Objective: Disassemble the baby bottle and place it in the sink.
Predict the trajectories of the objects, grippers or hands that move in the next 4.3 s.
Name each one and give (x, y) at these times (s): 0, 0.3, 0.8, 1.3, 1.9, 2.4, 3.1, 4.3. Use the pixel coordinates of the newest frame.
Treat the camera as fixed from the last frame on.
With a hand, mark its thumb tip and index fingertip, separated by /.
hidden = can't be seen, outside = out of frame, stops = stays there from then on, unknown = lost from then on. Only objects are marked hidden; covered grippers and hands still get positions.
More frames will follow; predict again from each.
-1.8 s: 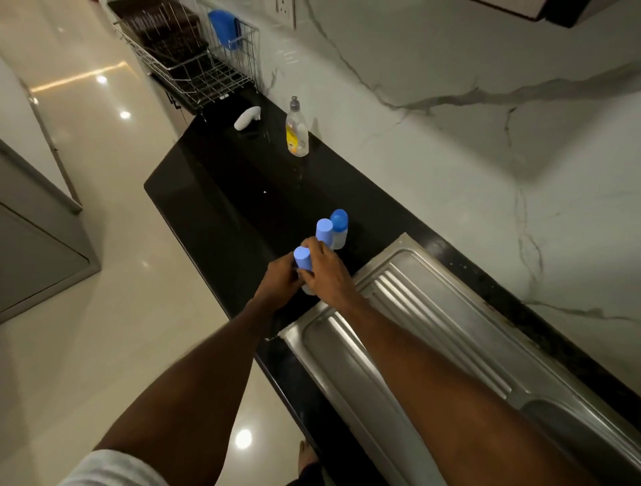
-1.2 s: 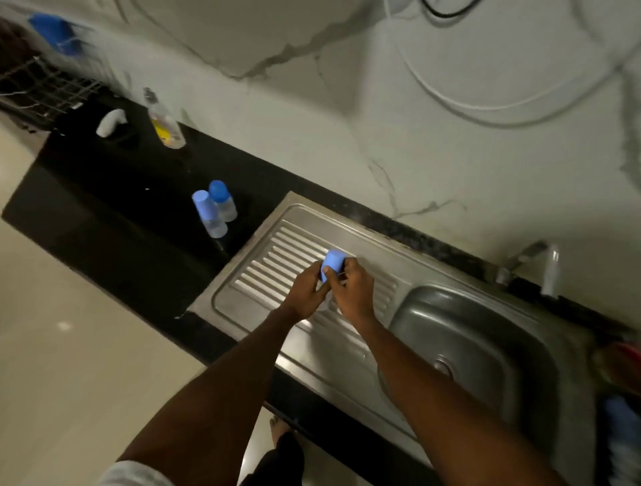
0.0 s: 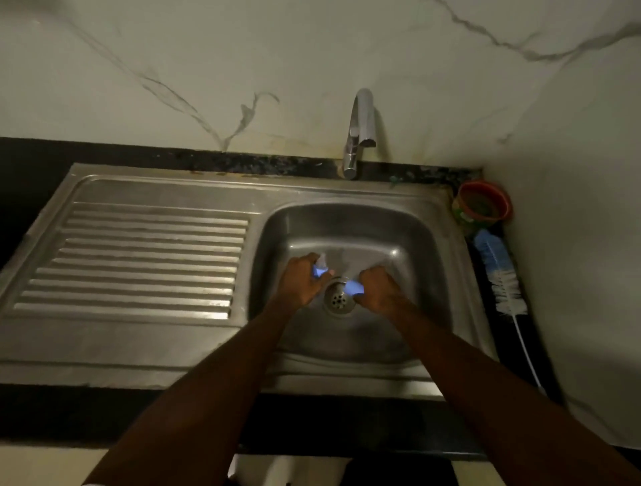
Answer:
small clear baby bottle body: hidden (325, 295) (352, 285) (372, 275) (365, 272) (367, 266) (354, 289) (342, 303)
light blue flat-topped bottle cap: (354, 289) (366, 291) (380, 357) stops
light blue screw ring: (319, 272) (329, 275) (344, 269) (364, 268) (354, 279) (357, 274) (338, 263) (352, 260)
clear silicone nipple: (320, 264) (329, 268) (341, 259) (342, 265) (343, 273) (347, 266) (327, 257) (357, 257)
left hand: (332, 272)/(321, 271) (337, 282)/(330, 270) (358, 274)/(342, 262) (368, 266)/(362, 261) (362, 252)/(345, 271) (363, 255)/(350, 264) (344, 266)/(333, 254) (355, 253)/(357, 242)
right hand: (351, 296)/(362, 283) (363, 292)/(375, 281) (353, 307)/(363, 266) (356, 288)/(360, 279) (358, 291)/(360, 272) (357, 285)/(360, 268) (345, 310)/(353, 288) (364, 260)/(356, 261)

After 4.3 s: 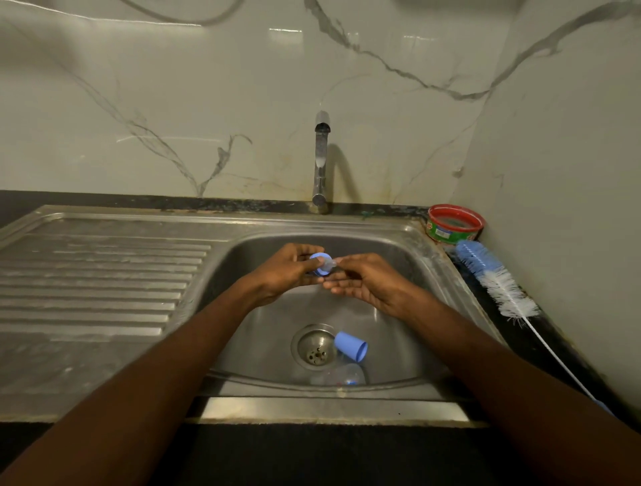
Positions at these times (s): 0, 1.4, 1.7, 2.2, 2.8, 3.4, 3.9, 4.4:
light blue screw ring: (320, 264) (328, 265) (331, 265) (339, 266) (349, 318) (348, 335) (373, 365) (373, 365)
clear silicone nipple: (327, 266) (328, 269) (330, 267) (322, 276) (312, 285) (306, 313) hidden hidden
left hand: (324, 261)/(328, 255) (333, 263)/(331, 265) (335, 266)/(340, 259) (329, 254)/(337, 263) (312, 284)/(316, 274) (309, 307)/(307, 304) (298, 324)/(304, 313) (292, 286)/(286, 270)
right hand: (334, 264)/(327, 269) (331, 263)/(333, 270) (328, 263)/(336, 267) (337, 266)/(342, 261) (350, 321)/(349, 314) (349, 316)/(348, 319) (340, 314)/(345, 316) (320, 282)/(327, 258)

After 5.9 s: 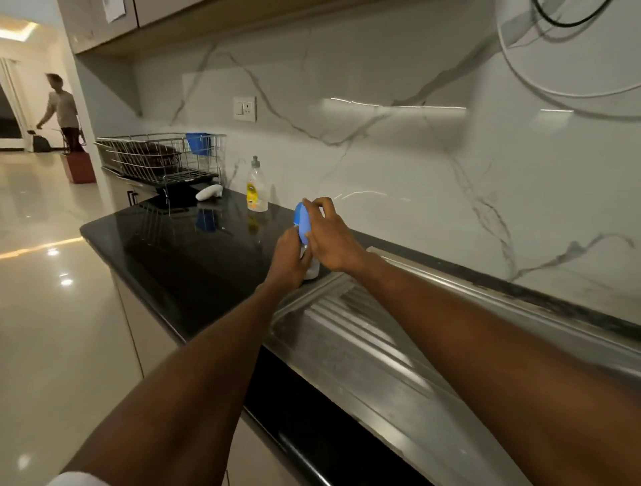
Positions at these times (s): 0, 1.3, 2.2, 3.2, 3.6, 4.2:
clear baby bottle body: (311, 268) hidden outside outside outside outside
light blue flat-topped bottle cap: (302, 218) outside outside outside stops
light blue screw ring: (304, 238) outside outside outside outside outside
left hand: (311, 245)/(308, 246) outside outside outside outside outside
right hand: (311, 236)/(308, 200) outside outside outside outside outside

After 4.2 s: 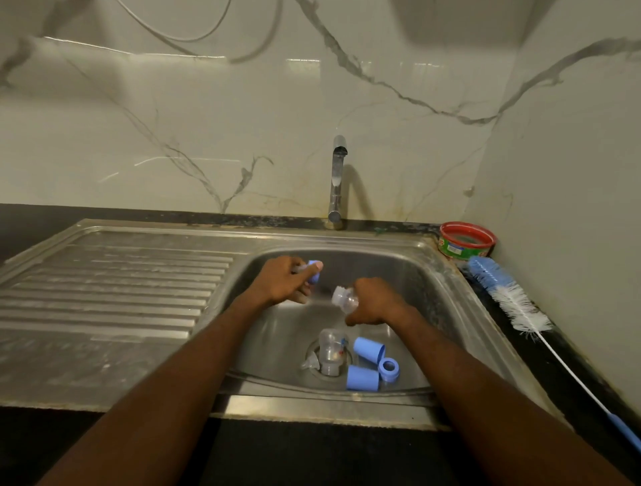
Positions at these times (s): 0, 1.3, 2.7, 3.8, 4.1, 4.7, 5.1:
clear baby bottle body: (348, 300) (320, 319) stops
light blue screw ring: (314, 271) (326, 267) (332, 266) (341, 270) (331, 273) (356, 324) (336, 370)
clear silicone nipple: (301, 269) (328, 271) (325, 273) (318, 277) (316, 277) hidden hidden
left hand: (323, 267)/(316, 276) (331, 266)/(322, 261) (340, 276)/(330, 264) (332, 264)/(335, 271) (325, 267)/(330, 275) (308, 314)/(298, 303) (321, 314)/(303, 321)
right hand: (346, 321)/(352, 295) (332, 265)/(331, 264) (339, 269)/(332, 255) (338, 273)/(338, 264) (329, 275)/(329, 262) (357, 321)/(350, 316) (350, 316)/(353, 320)

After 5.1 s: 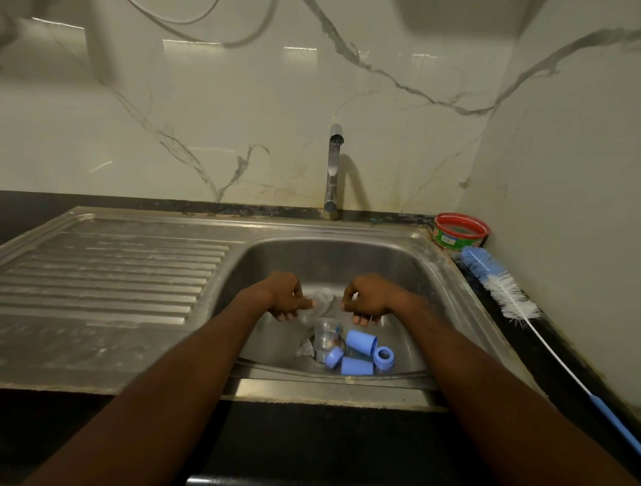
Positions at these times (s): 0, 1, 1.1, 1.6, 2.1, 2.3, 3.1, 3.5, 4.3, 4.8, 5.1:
wide clear baby bottle body: hidden outside outside outside outside outside (240, 257) (260, 281) (293, 320) (311, 309) (331, 279)
dark blue domed bottle cap: hidden outside outside outside outside outside (252, 202) (327, 240) (324, 274) (340, 328) (347, 345)
bright blue ring with nipple: hidden outside outside outside outside outside (245, 225) (310, 274) (303, 289) (307, 281) (319, 264)
left hand: (316, 302)/(298, 309) (211, 258)/(214, 246) (159, 246)/(166, 238) outside outside outside (257, 215)/(260, 221) (323, 282)/(308, 275) (316, 298)/(301, 291) (318, 289)/(306, 276) (325, 262)/(323, 261)
right hand: (345, 304)/(347, 308) (209, 254)/(208, 231) (148, 243)/(156, 224) outside outside outside/(10, 193) (257, 203)/(256, 216) (326, 240)/(329, 259) (311, 287)/(317, 267) (328, 319)/(334, 274) (324, 299)/(324, 277)

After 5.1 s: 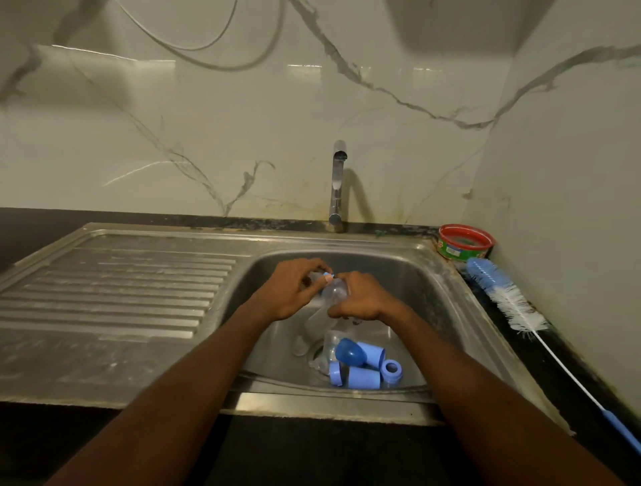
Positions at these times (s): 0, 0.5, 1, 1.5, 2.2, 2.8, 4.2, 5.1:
wide clear baby bottle body: (337, 293) (328, 303) (344, 295) (337, 294) (375, 327) (375, 327) (375, 327) hidden
bright blue ring with nipple: (324, 277) (313, 301) (327, 288) (315, 289) (322, 292) (331, 277) stops
left hand: (330, 275)/(328, 274) (320, 262)/(308, 303) (334, 297)/(326, 292) (317, 268)/(314, 308) (327, 305)/(312, 284) (323, 278)/(322, 270) (329, 277)/(322, 269) (333, 285)/(325, 276)
right hand: (330, 312)/(330, 290) (329, 320)/(329, 294) (335, 316)/(334, 290) (335, 313)/(334, 283) (328, 277)/(333, 291) (325, 275)/(327, 273) (325, 274)/(327, 267) (326, 279)/(329, 267)

